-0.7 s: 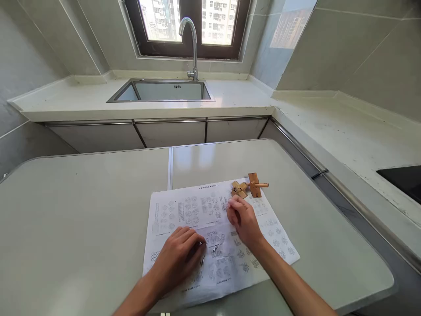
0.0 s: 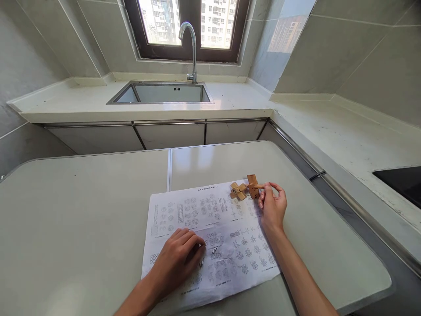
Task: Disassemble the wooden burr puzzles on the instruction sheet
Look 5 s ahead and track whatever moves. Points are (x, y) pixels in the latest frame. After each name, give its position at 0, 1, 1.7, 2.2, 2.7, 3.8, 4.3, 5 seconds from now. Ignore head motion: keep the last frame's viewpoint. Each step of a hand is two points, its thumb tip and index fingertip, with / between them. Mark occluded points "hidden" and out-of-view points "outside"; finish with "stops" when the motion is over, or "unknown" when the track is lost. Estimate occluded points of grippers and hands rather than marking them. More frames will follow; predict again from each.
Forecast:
reddish flat-slat wooden burr puzzle: (254, 186) (213, 216) (194, 239) (192, 240) (192, 242) (194, 249) (195, 249) (170, 222)
left hand: (201, 245)/(203, 251) (196, 242)/(198, 227) (203, 263)/(194, 218) (201, 263)/(192, 219) (205, 272)/(194, 223) (203, 267)/(194, 224) (205, 270)/(193, 223) (156, 216)/(177, 212)
right hand: (266, 182)/(269, 184) (225, 212)/(220, 207) (206, 234)/(207, 231) (205, 236)/(207, 235) (199, 245)/(200, 250) (200, 239)/(197, 241) stops

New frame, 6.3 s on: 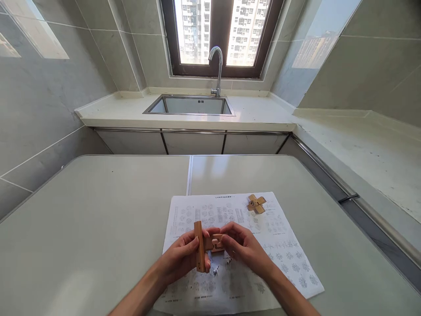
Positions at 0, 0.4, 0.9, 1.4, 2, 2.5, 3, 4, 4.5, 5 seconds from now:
reddish flat-slat wooden burr puzzle: (200, 245) (199, 246) (196, 244) (195, 238) (196, 236) (185, 219) (216, 261) (211, 257) (194, 218) (186, 212)
flat slotted wooden puzzle slat: (216, 249) (216, 249) (216, 249) (216, 249) (216, 249) (216, 249) (216, 249) (212, 247) (193, 216) (185, 211)
flat notched wooden puzzle slat: hidden hidden (209, 243) (209, 240) (211, 238) (213, 229) (209, 231) (213, 237) (190, 208) (181, 204)
left hand: (199, 238)/(208, 237) (197, 239)/(207, 237) (194, 231)/(205, 236) (194, 227)/(204, 232) (194, 224)/(209, 230) (185, 214)/(191, 221) (214, 261)/(211, 266) (216, 271)/(220, 234) (198, 225)/(192, 205) (200, 231)/(203, 224)
right hand: (222, 236)/(220, 238) (222, 237)/(220, 240) (221, 239)/(219, 242) (220, 238)/(219, 240) (221, 236)/(220, 237) (225, 228)/(223, 230) (221, 231)/(218, 232) (223, 232)/(215, 232) (225, 230)/(220, 225) (225, 231)/(220, 228)

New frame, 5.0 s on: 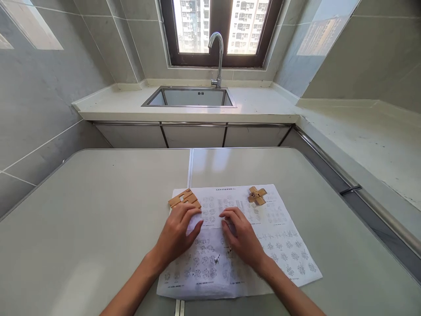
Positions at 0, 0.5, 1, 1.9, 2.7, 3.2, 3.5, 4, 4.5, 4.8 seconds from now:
tan chunky wooden burr puzzle: (257, 196) (257, 196) (257, 196) (257, 196) (257, 196) (257, 196) (257, 196) (257, 193) (252, 193) (238, 198)
left hand: (200, 222)/(202, 216) (201, 240)/(198, 250) (205, 235)/(200, 248) stops
right hand: (225, 222)/(219, 220) (225, 222)/(219, 223) (224, 222)/(219, 224) (225, 220)/(223, 208) (239, 206)/(243, 193) (245, 202)/(249, 191) (243, 202)/(251, 187) (242, 203)/(252, 185) (244, 205)/(248, 190) (246, 212)/(240, 196)

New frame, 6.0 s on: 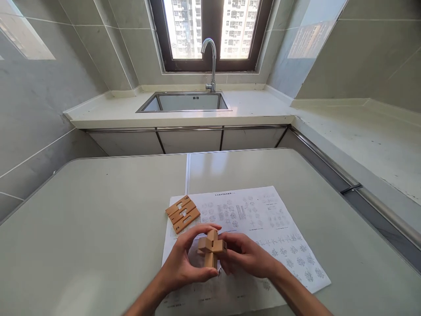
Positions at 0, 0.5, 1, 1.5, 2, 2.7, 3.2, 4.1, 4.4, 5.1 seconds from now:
tan chunky wooden burr puzzle: (212, 248) (214, 255) (215, 252) (215, 250) (213, 244) (200, 232) (204, 229) (217, 247) (210, 236) (209, 239)
tan notched wooden puzzle block: hidden hidden hidden hidden hidden (221, 246) (219, 236) stops
tan notched wooden puzzle block: hidden hidden hidden hidden hidden hidden hidden (217, 241) (226, 222) (222, 232)
left hand: (220, 277)/(217, 234) (225, 285)/(218, 240) (227, 275)/(214, 243) (228, 275)/(220, 236) (224, 267)/(216, 230) (204, 251)/(203, 220) (204, 239)/(208, 217) (223, 271)/(217, 228) (216, 250)/(209, 219) (213, 245)/(213, 222)
right hand: (218, 253)/(212, 257) (217, 260)/(215, 263) (222, 251)/(217, 247) (225, 247)/(215, 245) (217, 258)/(211, 235) (222, 251)/(214, 229) (220, 243)/(215, 224) (228, 245)/(226, 253) (235, 225)/(235, 233) (226, 242)/(229, 241)

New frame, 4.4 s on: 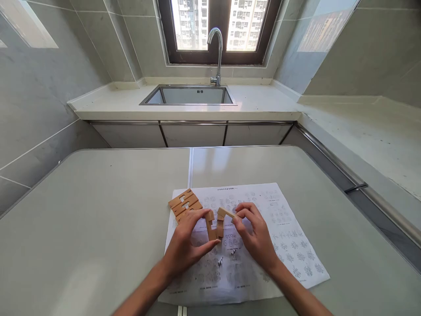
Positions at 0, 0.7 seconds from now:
tan notched wooden puzzle block: (227, 214) (223, 224)
right hand: (236, 218)/(236, 226) (227, 234)/(230, 233)

